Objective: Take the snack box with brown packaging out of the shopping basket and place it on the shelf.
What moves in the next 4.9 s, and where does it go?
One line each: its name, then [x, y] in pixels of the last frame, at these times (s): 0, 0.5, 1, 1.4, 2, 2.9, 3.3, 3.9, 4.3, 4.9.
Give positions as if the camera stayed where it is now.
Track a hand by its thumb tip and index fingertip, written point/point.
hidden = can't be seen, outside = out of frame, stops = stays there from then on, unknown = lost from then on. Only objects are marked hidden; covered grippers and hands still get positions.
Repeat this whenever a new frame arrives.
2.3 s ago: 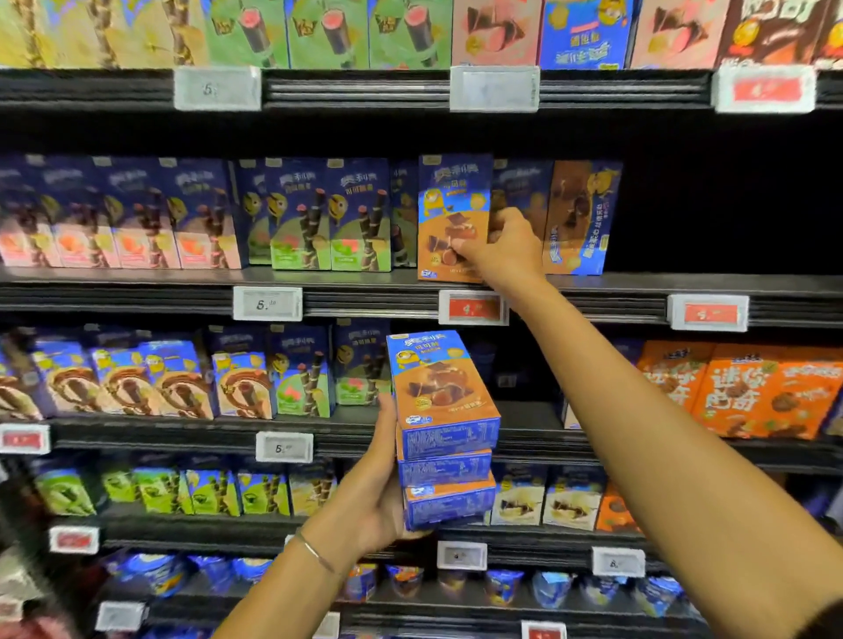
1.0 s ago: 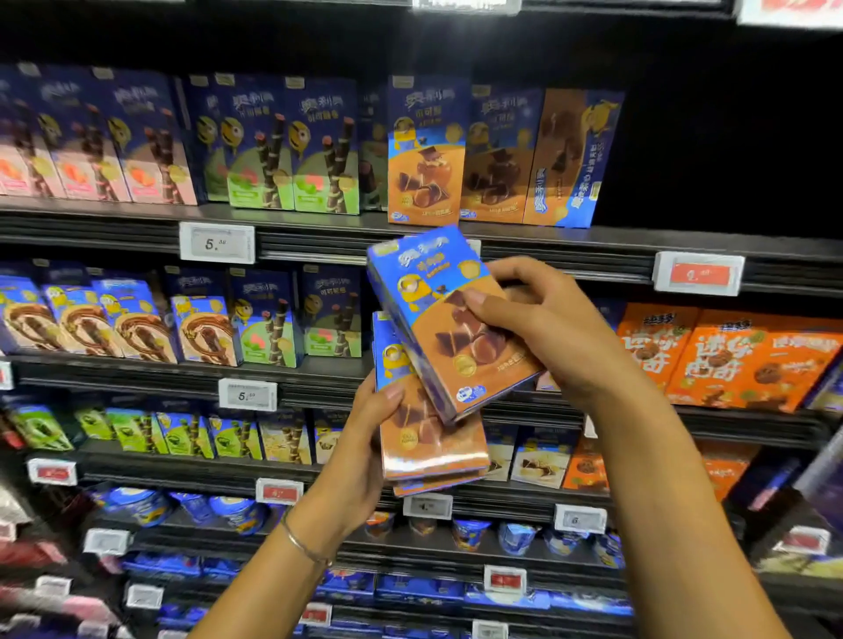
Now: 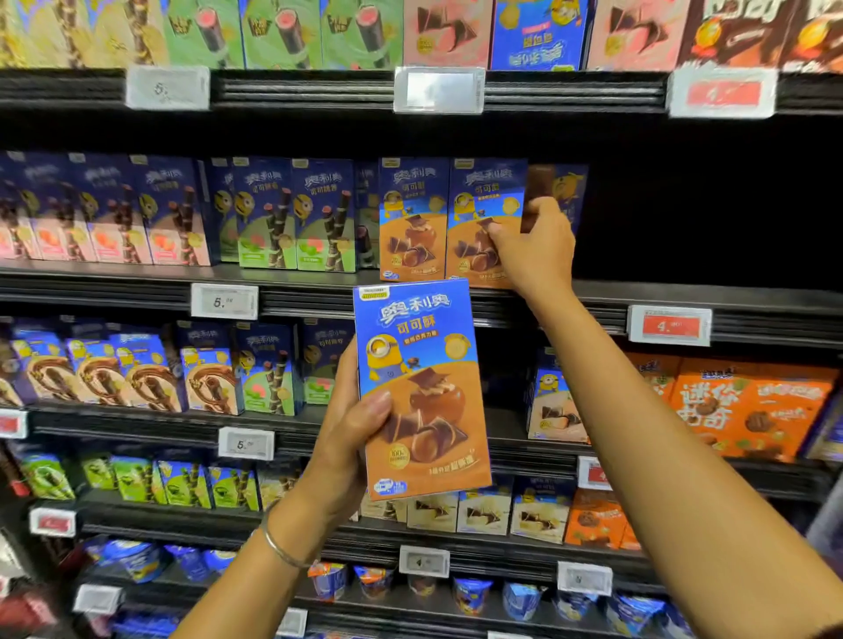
blue and tan Oreo box: [421, 389] [413, 300] [473, 257] [578, 225] [560, 224] [558, 221] [594, 197] stops
blue and tan Oreo box: hidden hidden [388, 305] [401, 298] [394, 267] [397, 238] [421, 223] [549, 218] [560, 240] [543, 226]
blue and tan Oreo box: hidden hidden hidden hidden hidden hidden hidden [427, 207] [455, 226] [448, 226]
left hand: [397, 402]/[397, 359] [398, 297]/[383, 270] [378, 270]/[373, 262] [382, 266]/[381, 257] [376, 238]/[374, 230] [376, 203]/[397, 211] [401, 187]/[394, 188] [421, 205]/[404, 188] [452, 225]/[435, 200] [448, 223]/[407, 200]
right hand: [492, 221]/[519, 211] [475, 243]/[466, 244] [479, 275]/[485, 261] [582, 235]/[609, 213] [513, 249]/[608, 205] [507, 244]/[624, 203] [422, 240]/[454, 205] [540, 232]/[561, 218] [553, 247]/[576, 233] [538, 236]/[578, 207]

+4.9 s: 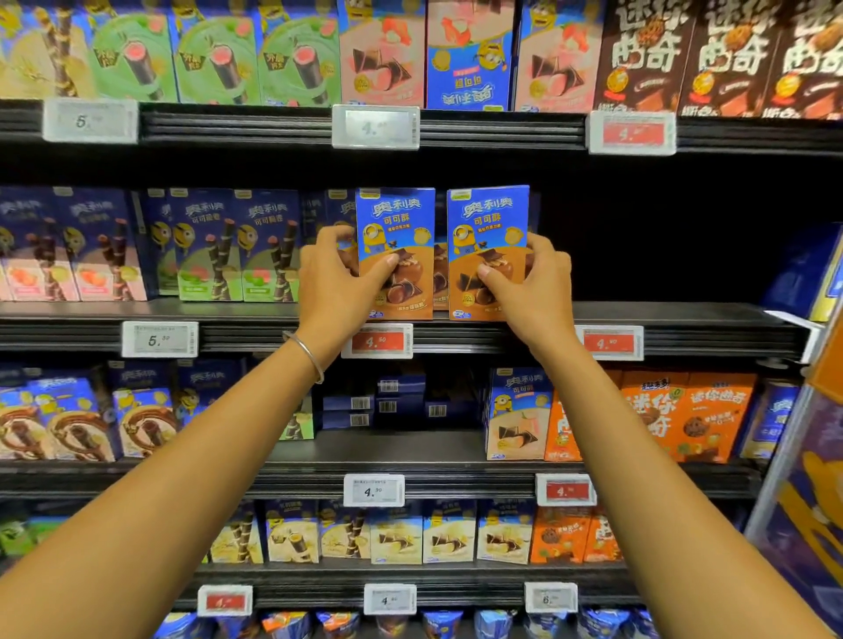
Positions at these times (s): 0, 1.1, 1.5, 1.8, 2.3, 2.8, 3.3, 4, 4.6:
blue and tan Oreo box: [486, 253] [475, 254] [475, 253] [478, 294] hidden hidden hidden hidden hidden
blue and tan Oreo box: [395, 254] [400, 253] [398, 252] [409, 297] hidden hidden hidden hidden hidden
left hand: [395, 252]/[354, 229] [408, 273]/[327, 232] [394, 265]/[312, 227] [364, 373]/[320, 347] outside outside outside outside outside
right hand: [482, 262]/[517, 234] [465, 265]/[517, 254] [477, 261]/[529, 248] [542, 361]/[557, 342] outside outside outside outside outside

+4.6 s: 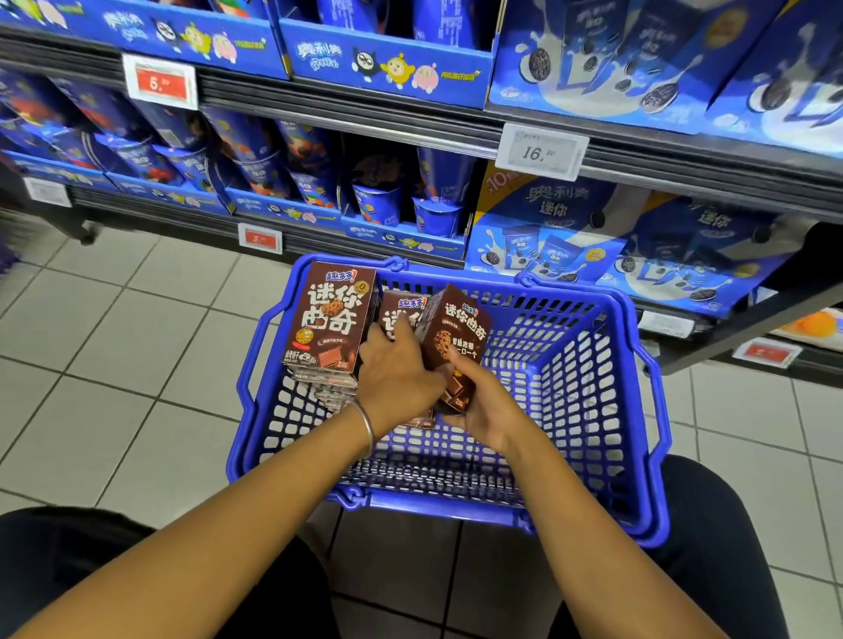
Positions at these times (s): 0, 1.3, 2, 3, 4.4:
brown mini cookie box: [456, 345] [469, 353] [483, 348] [503, 211] hidden
brown mini cookie box: [402, 320] [430, 339] [443, 341] [413, 257] hidden
brown mini cookie box: hidden hidden [420, 338] [375, 243] hidden
left hand: [452, 367]/[414, 336] [476, 345]/[421, 346] [447, 332]/[419, 345] [393, 211]/[397, 270] unknown
right hand: [443, 350]/[428, 363] [460, 362]/[441, 369] [481, 350]/[455, 359] [515, 192]/[466, 251] unknown

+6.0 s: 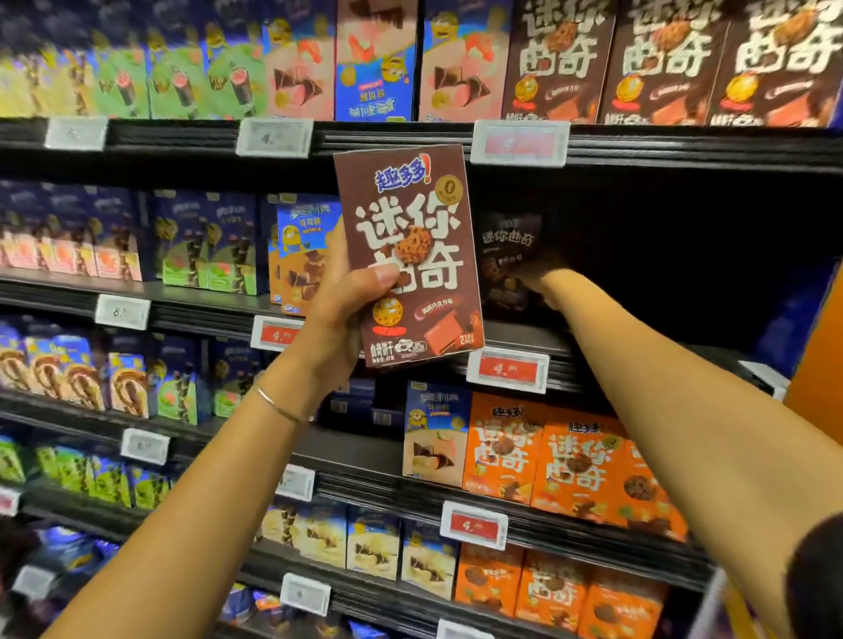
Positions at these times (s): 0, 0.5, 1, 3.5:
brown mini cookie box: hidden hidden [436, 259] [555, 260]

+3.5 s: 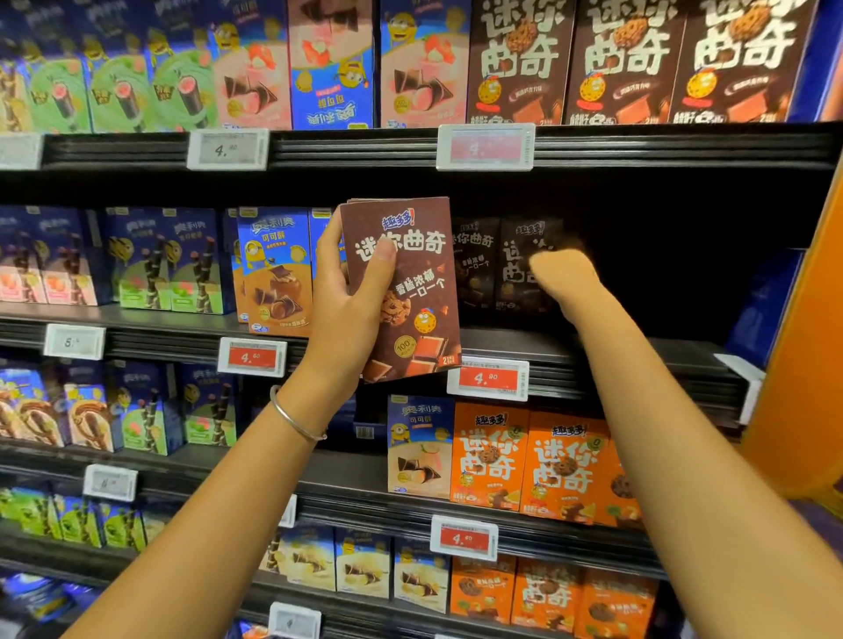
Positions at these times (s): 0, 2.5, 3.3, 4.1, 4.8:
brown mini cookie box: [403, 289] [596, 269] [601, 257] [595, 268] [588, 269]
brown mini cookie box: hidden [450, 282] [508, 270] [483, 280] [479, 279]
left hand: [383, 245]/[352, 220] [424, 247]/[402, 209] [530, 309]/[517, 227] [476, 266]/[497, 208] [492, 266]/[489, 205]
right hand: [531, 252]/[542, 253] [610, 240]/[615, 241] [523, 291]/[531, 288] [582, 249]/[656, 234] [576, 266]/[585, 266]

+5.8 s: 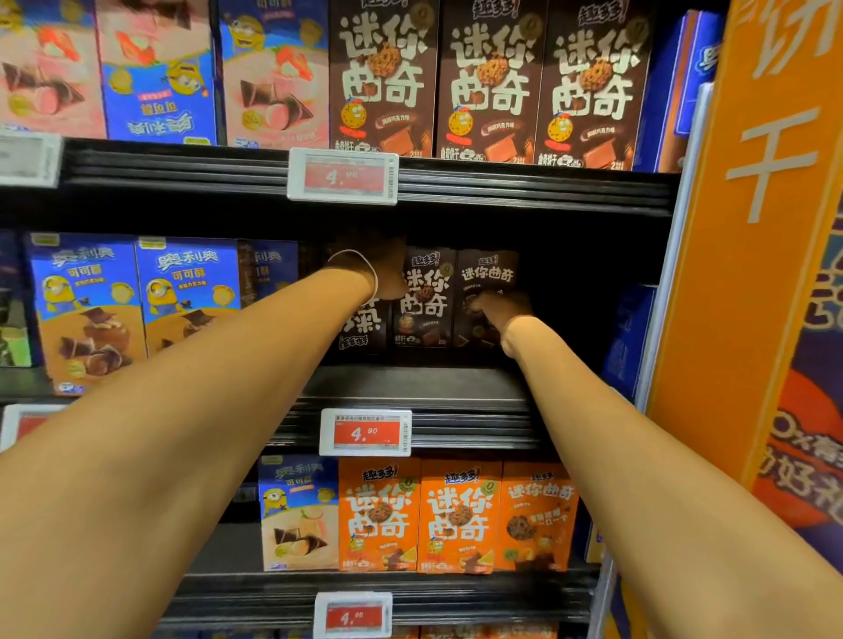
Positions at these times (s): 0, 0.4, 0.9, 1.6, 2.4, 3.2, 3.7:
left hand: [405, 287]/[397, 256] [405, 285]/[403, 239] [445, 260]/[418, 234] outside outside outside outside
right hand: [469, 298]/[479, 297] [466, 298]/[477, 297] [504, 251]/[504, 263] outside outside outside outside

